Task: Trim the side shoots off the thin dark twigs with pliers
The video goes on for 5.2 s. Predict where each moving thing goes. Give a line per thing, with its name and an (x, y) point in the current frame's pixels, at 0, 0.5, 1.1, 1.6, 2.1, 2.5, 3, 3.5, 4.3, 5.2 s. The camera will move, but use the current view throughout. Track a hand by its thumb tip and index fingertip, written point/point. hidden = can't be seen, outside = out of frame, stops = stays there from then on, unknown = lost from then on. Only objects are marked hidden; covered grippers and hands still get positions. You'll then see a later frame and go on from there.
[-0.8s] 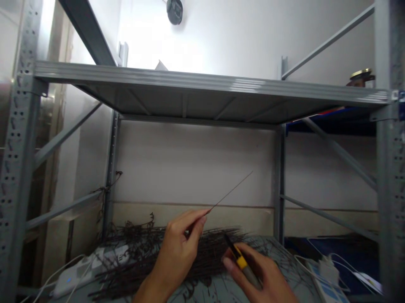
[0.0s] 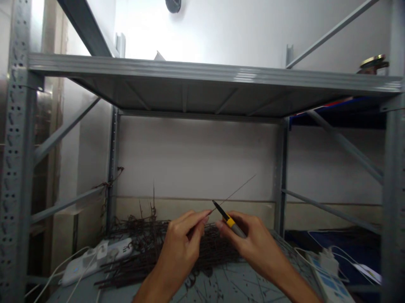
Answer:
yellow-handled cutting pliers: (230, 221) (217, 240) (205, 230) (222, 208) (222, 173) (220, 174) (219, 175) (215, 173) (209, 176) (211, 176)
thin dark branching twig: (190, 229) (187, 244) (191, 217) (197, 204) (204, 203) (202, 203) (201, 208) (194, 206) (198, 208) (197, 210)
left hand: (207, 221)/(216, 211) (212, 223)/(219, 215) (190, 203)/(179, 206) (203, 204)/(190, 213) (205, 209)/(197, 220) (205, 210)/(196, 219) (205, 211)/(196, 220) (198, 205)/(188, 208) (201, 207)/(195, 204) (200, 206)/(194, 203)
right hand: (219, 224)/(216, 225) (203, 226)/(201, 234) (189, 237)/(196, 238) (212, 208)/(213, 211) (216, 176)/(223, 180) (213, 178)/(220, 182) (215, 177)/(219, 180) (209, 175)/(218, 179) (205, 182)/(214, 183) (205, 180)/(212, 180)

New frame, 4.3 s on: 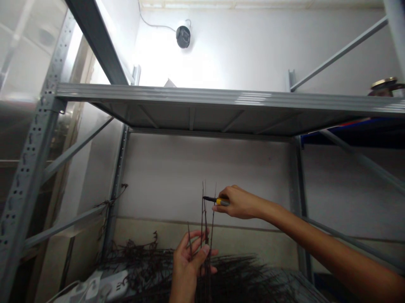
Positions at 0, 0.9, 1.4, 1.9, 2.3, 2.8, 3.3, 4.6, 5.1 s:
yellow-handled cutting pliers: (218, 201) (220, 201) (221, 203) (218, 211) (219, 213) (221, 216) (224, 216) (225, 221) (225, 222)
thin dark branching twig: (206, 242) (205, 245) (202, 245) (207, 247) (208, 248) (211, 250) (211, 249) (209, 250) (207, 252)
left hand: (210, 242)/(203, 235) (209, 240)/(201, 234) (204, 237)/(196, 234) (211, 240)/(206, 231) (209, 237)/(208, 234) (212, 237)/(212, 239) (207, 223)/(206, 223) (210, 228)/(206, 231) (209, 229)/(200, 233)
right hand: (213, 209)/(224, 210) (214, 206)/(221, 205) (214, 206)/(223, 208) (204, 220)/(211, 219) (204, 225)/(211, 220) (207, 229)/(214, 224) (208, 228)/(217, 225) (208, 232)/(217, 231) (209, 235)/(219, 232)

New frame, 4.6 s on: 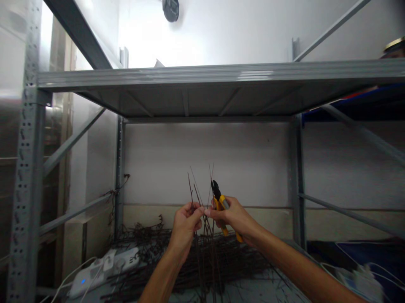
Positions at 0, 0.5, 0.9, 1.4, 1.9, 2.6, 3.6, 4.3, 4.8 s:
yellow-handled cutting pliers: (220, 199) (220, 200) (230, 204) (226, 213) (226, 211) (224, 213) (229, 191) (231, 192) (230, 188)
right hand: (204, 210)/(213, 209) (204, 213)/(215, 210) (216, 213)/(225, 215) (218, 227)/(229, 224) (217, 224)/(227, 219) (216, 217)/(224, 220) (221, 192)/(230, 201) stops

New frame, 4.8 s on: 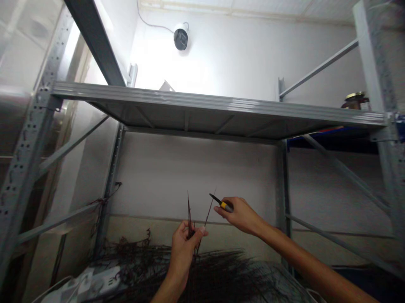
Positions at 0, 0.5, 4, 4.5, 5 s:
yellow-handled cutting pliers: (223, 205) (224, 207) (198, 288) (203, 239) outside
thin dark branching twig: hidden hidden hidden (198, 229) outside
right hand: (215, 207)/(223, 215) (216, 209)/(224, 216) (203, 298)/(198, 286) (208, 237)/(201, 237) outside

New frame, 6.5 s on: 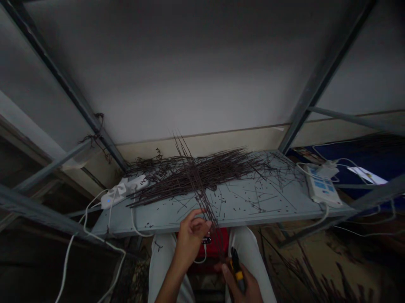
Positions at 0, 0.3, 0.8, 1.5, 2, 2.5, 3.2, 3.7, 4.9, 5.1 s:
yellow-handled cutting pliers: (239, 274) (238, 242) (244, 249) (251, 253) (252, 254) (251, 254) (251, 222) (252, 224) (260, 225) (261, 223)
thin dark branching twig: (208, 217) (215, 222) (222, 228) (229, 234) (228, 235) (226, 230) (228, 231) (227, 230) (232, 234) (233, 230)
left hand: (212, 221)/(208, 212) (216, 225)/(213, 215) (225, 228)/(218, 222) (224, 226)/(221, 219) (225, 226)/(222, 214) (230, 227)/(226, 222) (233, 230)/(231, 229) (234, 229)/(233, 228) (237, 233)/(236, 230) (241, 236)/(238, 232)
right hand: (224, 261)/(221, 258) (224, 237)/(224, 237) (231, 241)/(231, 238) (238, 244)/(235, 241) (237, 244)/(236, 241) (237, 244)/(235, 241) (255, 226)/(249, 220) (253, 226)/(251, 227) (242, 220)/(246, 221) (242, 220)/(247, 221)

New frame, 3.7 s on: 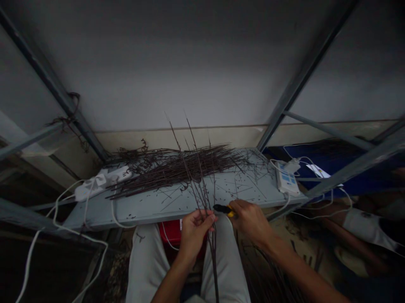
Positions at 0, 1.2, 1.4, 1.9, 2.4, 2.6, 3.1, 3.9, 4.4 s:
yellow-handled cutting pliers: (230, 211) (238, 210) (239, 209) (237, 199) (240, 197) (239, 198) (237, 180) (244, 174) (243, 165)
thin dark branching twig: (209, 216) (214, 219) (215, 216) (215, 200) (216, 193) (214, 192) (212, 191) (207, 189) (208, 183)
left hand: (216, 215)/(214, 214) (218, 218)/(217, 216) (221, 220)/(218, 218) (221, 206)/(220, 208) (219, 190)/(217, 187) (219, 185)/(217, 185) (221, 187)/(218, 187) (219, 190)/(217, 187) (221, 191)/(219, 190)
right hand: (231, 213)/(229, 214) (223, 207)/(226, 208) (223, 207)/(227, 208) (220, 198)/(225, 199) (221, 195)/(226, 198) (221, 196)/(225, 198) (239, 183)/(236, 177) (224, 177)/(228, 179) (225, 167)/(229, 168)

